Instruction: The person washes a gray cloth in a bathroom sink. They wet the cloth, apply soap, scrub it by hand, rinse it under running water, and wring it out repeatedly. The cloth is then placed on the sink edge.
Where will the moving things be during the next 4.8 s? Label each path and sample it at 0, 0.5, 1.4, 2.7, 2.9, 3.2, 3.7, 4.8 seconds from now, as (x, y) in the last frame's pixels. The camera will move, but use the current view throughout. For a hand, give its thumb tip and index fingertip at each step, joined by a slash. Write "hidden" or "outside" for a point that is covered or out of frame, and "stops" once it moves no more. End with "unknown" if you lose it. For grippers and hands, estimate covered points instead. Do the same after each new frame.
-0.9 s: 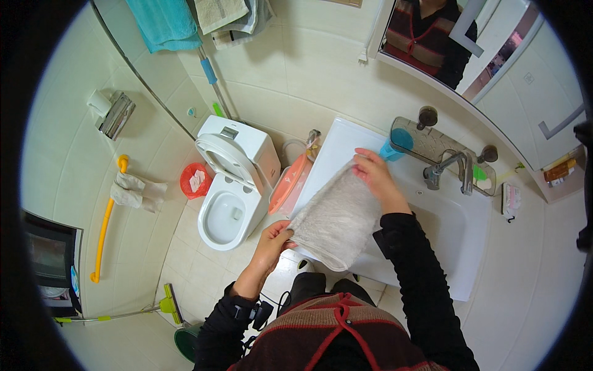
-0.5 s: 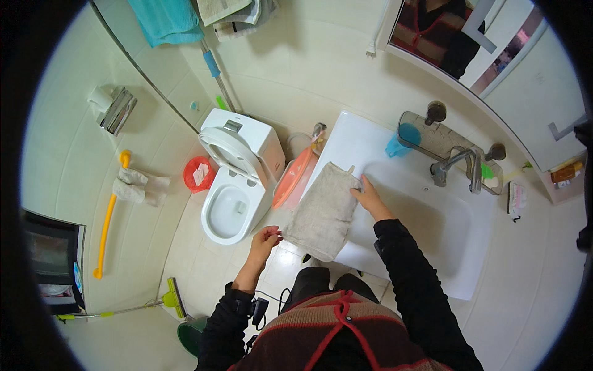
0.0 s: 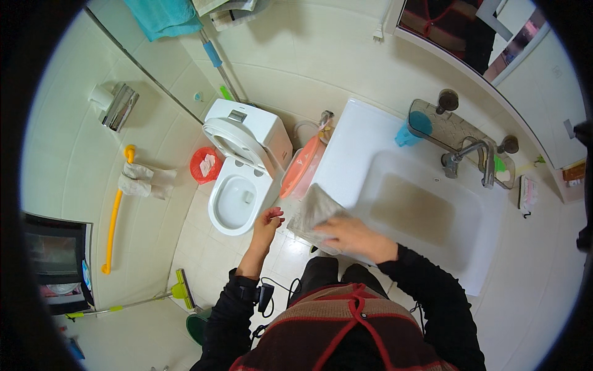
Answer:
gray cloth: (317, 217) (315, 209) (329, 217) (464, 184) (453, 175) (487, 204) stops
left hand: (278, 218)/(280, 210) (276, 215)/(278, 210) (279, 188)/(281, 180) (364, 214)/(361, 202) (374, 216)/(371, 204) (402, 214)/(399, 206) (400, 202)/(398, 205) (390, 190)/(394, 192)
right hand: (327, 238)/(320, 224) (322, 238)/(306, 222) (317, 245)/(313, 227) (453, 181)/(461, 171) (444, 181)/(444, 169) (483, 205)/(484, 195) (418, 203)/(416, 209) (409, 221)/(412, 214)

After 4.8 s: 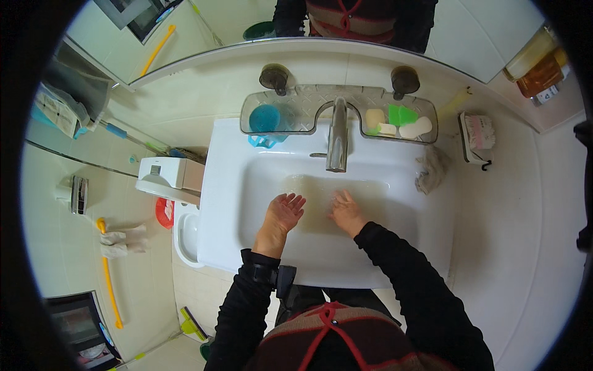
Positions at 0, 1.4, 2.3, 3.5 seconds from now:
gray cloth: (431, 169) (431, 169) (430, 159) (436, 245)
left hand: (284, 194)/(295, 193) (323, 173)/(337, 172) (299, 197)/(301, 190) (289, 227)/(298, 226)
right hand: (330, 216)/(333, 206) (299, 207)/(303, 198) (408, 159)/(419, 145) (420, 272)/(436, 250)

